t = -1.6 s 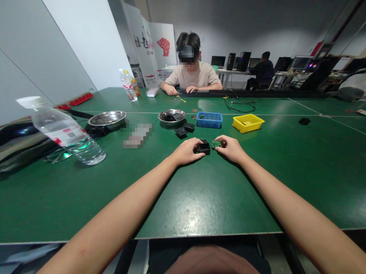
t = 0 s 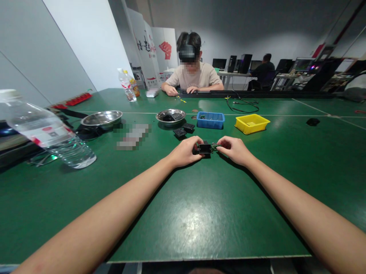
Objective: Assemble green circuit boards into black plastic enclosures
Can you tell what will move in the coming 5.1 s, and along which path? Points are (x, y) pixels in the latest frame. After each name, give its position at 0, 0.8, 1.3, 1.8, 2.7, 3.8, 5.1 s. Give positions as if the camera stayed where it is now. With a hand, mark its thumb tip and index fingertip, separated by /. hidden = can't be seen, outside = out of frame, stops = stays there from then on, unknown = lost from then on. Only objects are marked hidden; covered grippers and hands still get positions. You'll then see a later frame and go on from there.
black plastic enclosure: (204, 149) (204, 149) (202, 150) (204, 148) (193, 140) (193, 145) (198, 146)
left hand: (204, 155)/(203, 148) (203, 155)/(203, 147) (199, 154)/(203, 145) (203, 155)/(203, 147) (186, 135)/(196, 138) (193, 131)/(206, 148) (198, 153)/(199, 145)

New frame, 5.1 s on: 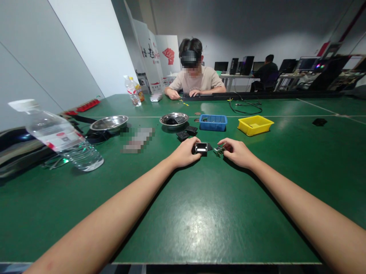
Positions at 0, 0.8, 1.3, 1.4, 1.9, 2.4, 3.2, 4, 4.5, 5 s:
right hand: (224, 152)/(217, 147) (222, 151)/(223, 151) (233, 137)/(237, 138) (238, 137)/(241, 141) (240, 167)/(237, 164) (223, 151)/(224, 150) stops

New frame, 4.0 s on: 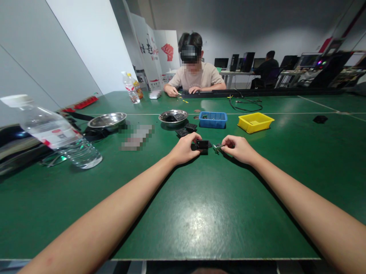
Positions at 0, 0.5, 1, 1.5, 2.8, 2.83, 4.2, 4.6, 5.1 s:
left hand: (199, 151)/(201, 143) (199, 151)/(201, 143) (199, 151)/(202, 143) (199, 151)/(201, 143) (211, 155)/(208, 143) (211, 154)/(208, 141) (211, 149)/(212, 141) (212, 150)/(211, 145) (213, 150)/(207, 147)
right hand: (221, 149)/(223, 148) (221, 148)/(223, 148) (221, 148)/(223, 148) (222, 149)/(223, 148) (218, 141)/(219, 144) (217, 142)/(219, 145) (210, 153)/(208, 142) (217, 148)/(211, 140) (214, 150)/(211, 142)

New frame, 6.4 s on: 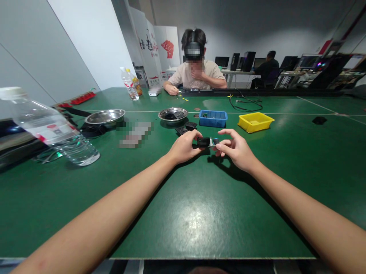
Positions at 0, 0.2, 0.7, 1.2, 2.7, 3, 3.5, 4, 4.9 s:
green circuit board: (214, 143) (212, 145) (212, 149) (223, 140) (224, 141) (223, 142) (225, 143) stops
right hand: (215, 146)/(217, 137) (213, 146)/(219, 143) (212, 144)/(216, 147) (225, 131)/(224, 138) (225, 133)/(227, 139) (225, 136)/(226, 141) stops

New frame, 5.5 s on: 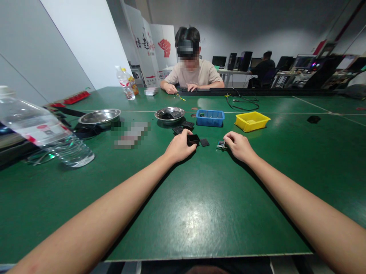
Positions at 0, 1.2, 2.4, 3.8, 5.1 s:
flat black plastic cover: (205, 142) hidden (213, 138) (239, 141) hidden
left hand: (194, 145)/(193, 136) (206, 147)/(206, 148) (209, 149)/(207, 137) (194, 145)/(195, 137) (199, 150)/(201, 140)
right hand: (224, 137)/(223, 142) (216, 143)/(215, 141) (215, 141)/(217, 134) (238, 143)/(237, 138) (219, 150)/(216, 146)

